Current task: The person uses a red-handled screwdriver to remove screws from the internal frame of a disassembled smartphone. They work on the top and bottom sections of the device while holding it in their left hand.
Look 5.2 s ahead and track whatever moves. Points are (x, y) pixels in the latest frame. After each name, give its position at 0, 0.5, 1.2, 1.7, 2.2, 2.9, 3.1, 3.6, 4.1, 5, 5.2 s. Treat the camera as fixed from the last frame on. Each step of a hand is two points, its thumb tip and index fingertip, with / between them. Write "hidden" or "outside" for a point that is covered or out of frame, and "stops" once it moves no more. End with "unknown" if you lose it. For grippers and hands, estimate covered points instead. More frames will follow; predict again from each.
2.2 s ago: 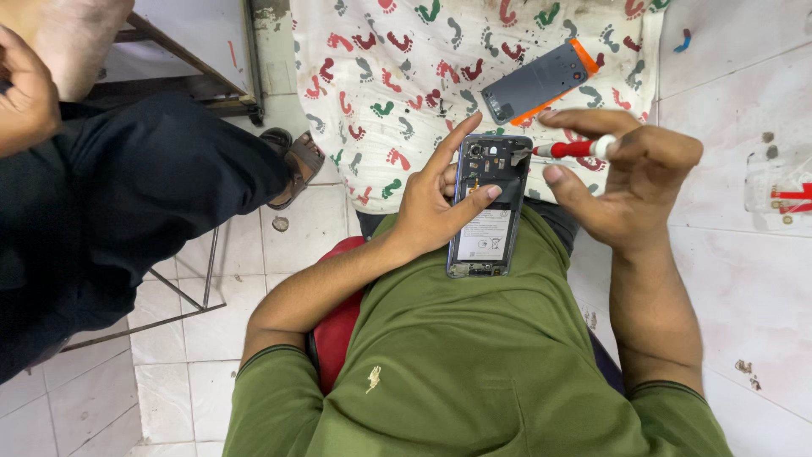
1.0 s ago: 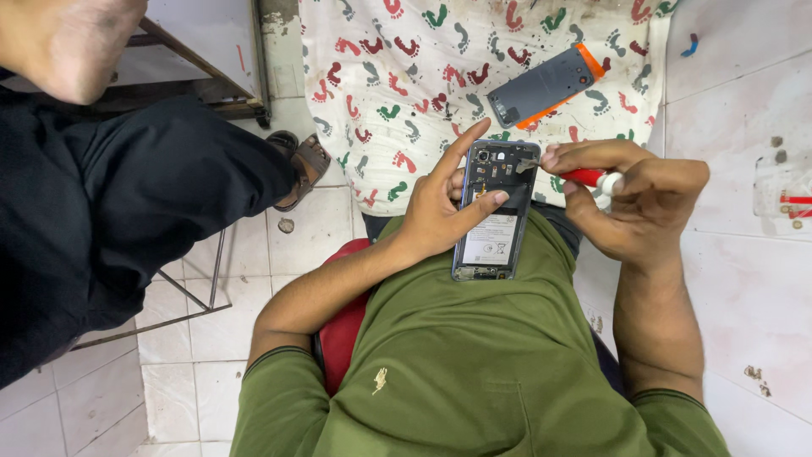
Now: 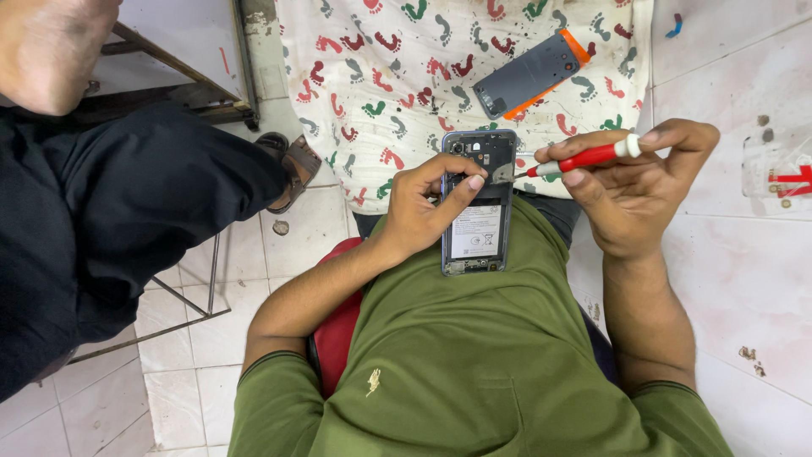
red and white screwdriver: (577, 161) (569, 166) (552, 142) (539, 167) (554, 138) (564, 126) (553, 136) (547, 136) (545, 126) (574, 146) (568, 152)
left hand: (475, 182)/(479, 174) (473, 190)/(477, 158) (476, 190)/(461, 122) (479, 194)/(466, 125) (486, 192)/(478, 126) (486, 188)/(477, 123) (487, 186)/(476, 121) (486, 186)/(475, 122) (482, 185)/(469, 122) (469, 174)/(474, 162) (478, 182)/(484, 166)
right hand: (570, 169)/(640, 147) (563, 172)/(635, 144) (539, 149)/(614, 143) (506, 166)/(583, 176) (524, 142)/(611, 122) (544, 137)/(616, 125) (537, 145)/(605, 125) (536, 156)/(601, 129) (521, 148)/(600, 120) (557, 149)/(642, 130) (549, 155)/(628, 141)

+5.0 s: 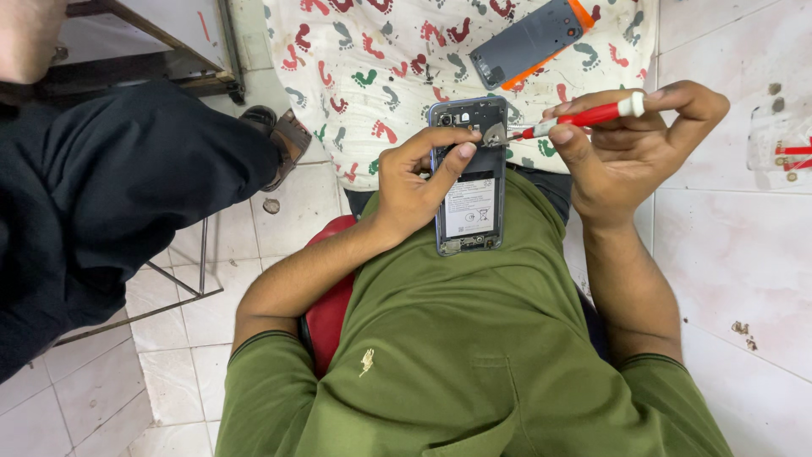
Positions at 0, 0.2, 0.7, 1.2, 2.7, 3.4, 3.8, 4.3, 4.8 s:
red and white screwdriver: (577, 119) (571, 126) (565, 119) (538, 104) (523, 122) (584, 86) (547, 97) (505, 159) (517, 122)
left hand: (465, 150)/(471, 138) (475, 159)/(481, 142) (475, 164)/(446, 83) (472, 161)/(451, 87) (475, 168)/(459, 92) stops
right hand: (559, 122)/(650, 102) (551, 130)/(635, 113) (545, 124)/(640, 112) (520, 110)/(607, 98) (506, 128)/(577, 106) (569, 107)/(658, 55) (536, 111)/(613, 83) (478, 168)/(543, 172) (494, 135)/(576, 113)

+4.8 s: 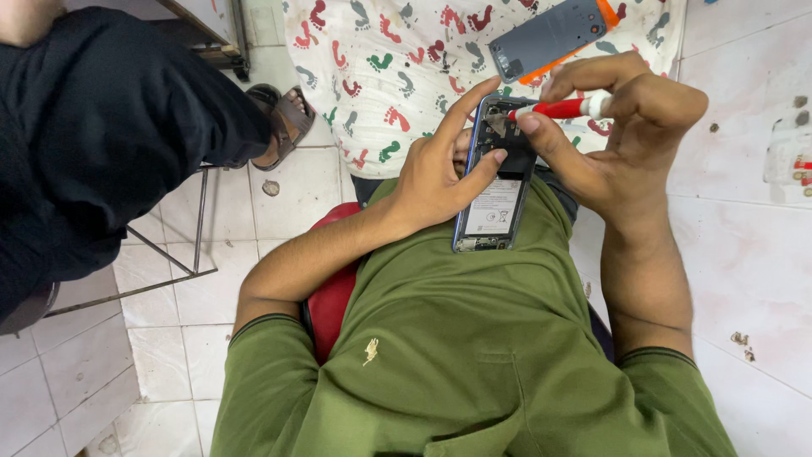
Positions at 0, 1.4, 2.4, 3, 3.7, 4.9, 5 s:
red and white screwdriver: (556, 109) (548, 133) (564, 38) (601, 86) (553, 118) (568, 123) (567, 111)
right hand: (528, 122)/(623, 103) (524, 142)/(584, 124) (556, 42)/outside (578, 87)/(668, 76) (536, 136)/(597, 126) (549, 135)/(622, 116) (551, 134)/(627, 111)

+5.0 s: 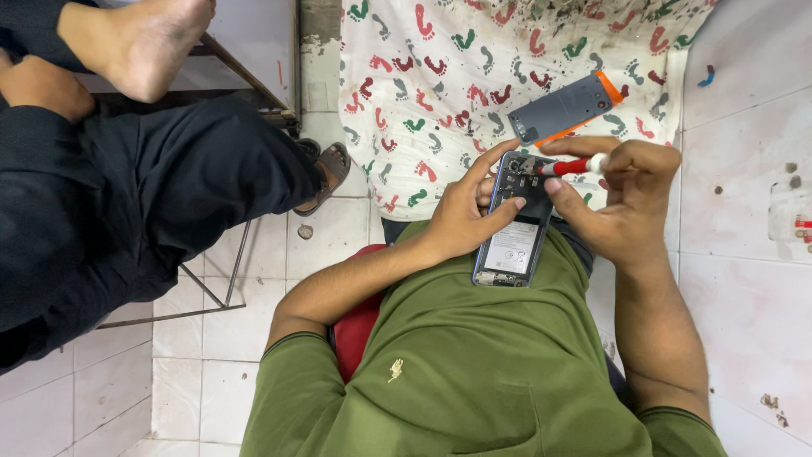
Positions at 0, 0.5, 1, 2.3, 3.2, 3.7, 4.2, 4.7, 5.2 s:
opened smartphone with exposed battery: (515, 220) (517, 224) (517, 222) (517, 219) (515, 219) (516, 218) (514, 219) (535, 218) (488, 166)
red and white screwdriver: (568, 166) (563, 180) (571, 167) (572, 133) (631, 149) (609, 153) (644, 154) (669, 185) (538, 228)
left hand: (517, 206)/(512, 138) (519, 207)/(513, 140) (519, 206)/(513, 141) (514, 206)/(509, 140) (510, 205)/(505, 142) (506, 204)/(501, 143) (506, 206)/(499, 143) (519, 231)/(546, 181) (447, 143)/(519, 142)
right hand: (556, 185)/(615, 167) (553, 192)/(600, 173) (551, 172)/(613, 152) (576, 130)/(624, 105) (632, 150)/(701, 133) (603, 154)/(666, 139) (655, 149)/(706, 128) (667, 184)/(742, 158) (520, 231)/(593, 229)

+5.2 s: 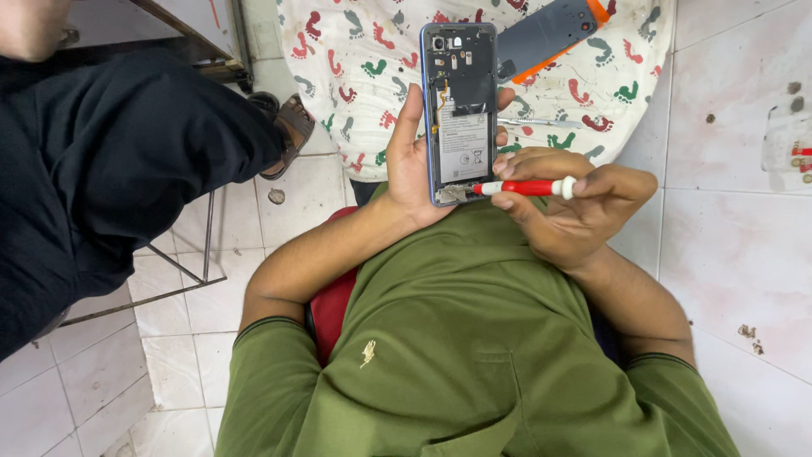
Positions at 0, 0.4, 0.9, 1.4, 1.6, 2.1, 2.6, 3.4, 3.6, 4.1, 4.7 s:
opened smartphone with exposed battery: (459, 114) (455, 115) (463, 132) (468, 140) (465, 134) (465, 134) (463, 133) (479, 127) (478, 124) (480, 126) (471, 127)
red and white screwdriver: (518, 188) (506, 191) (483, 202) (478, 196) (475, 208) (483, 202) (483, 198) (501, 192) (504, 187) (479, 136) (491, 168)
left hand: (409, 90)/(493, 81) (403, 89)/(486, 81) (419, 105)/(490, 102) (426, 112)/(489, 109) (425, 104)/(495, 126) (425, 100)/(488, 98) (423, 99)/(487, 103) (439, 94)/(506, 96) (438, 92)/(507, 99) (441, 96)/(497, 107) (435, 85)/(505, 89)
right hand: (498, 191)/(580, 185) (485, 197)/(559, 187) (475, 216)/(518, 199) (473, 210)/(515, 187) (468, 220)/(495, 217) (475, 211)/(509, 192) (478, 207)/(511, 186) (492, 209)/(533, 185) (491, 200)/(538, 175) (477, 156)/(507, 92) (487, 186)/(530, 147)

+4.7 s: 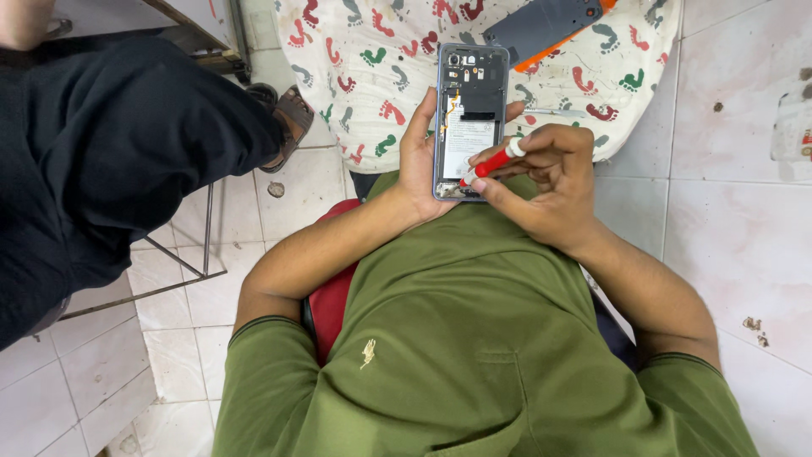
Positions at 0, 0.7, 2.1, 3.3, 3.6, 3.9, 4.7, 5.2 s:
red and white screwdriver: (490, 165) (481, 182) (468, 202) (467, 210) (473, 208) (463, 210) (462, 215) (470, 203)
right hand: (486, 183)/(529, 143) (479, 197)/(520, 172) (458, 228)/(497, 201) (465, 223)/(498, 218) (463, 223)/(503, 208) (459, 231)/(490, 205) (461, 231)/(473, 219) (462, 215)/(493, 197)

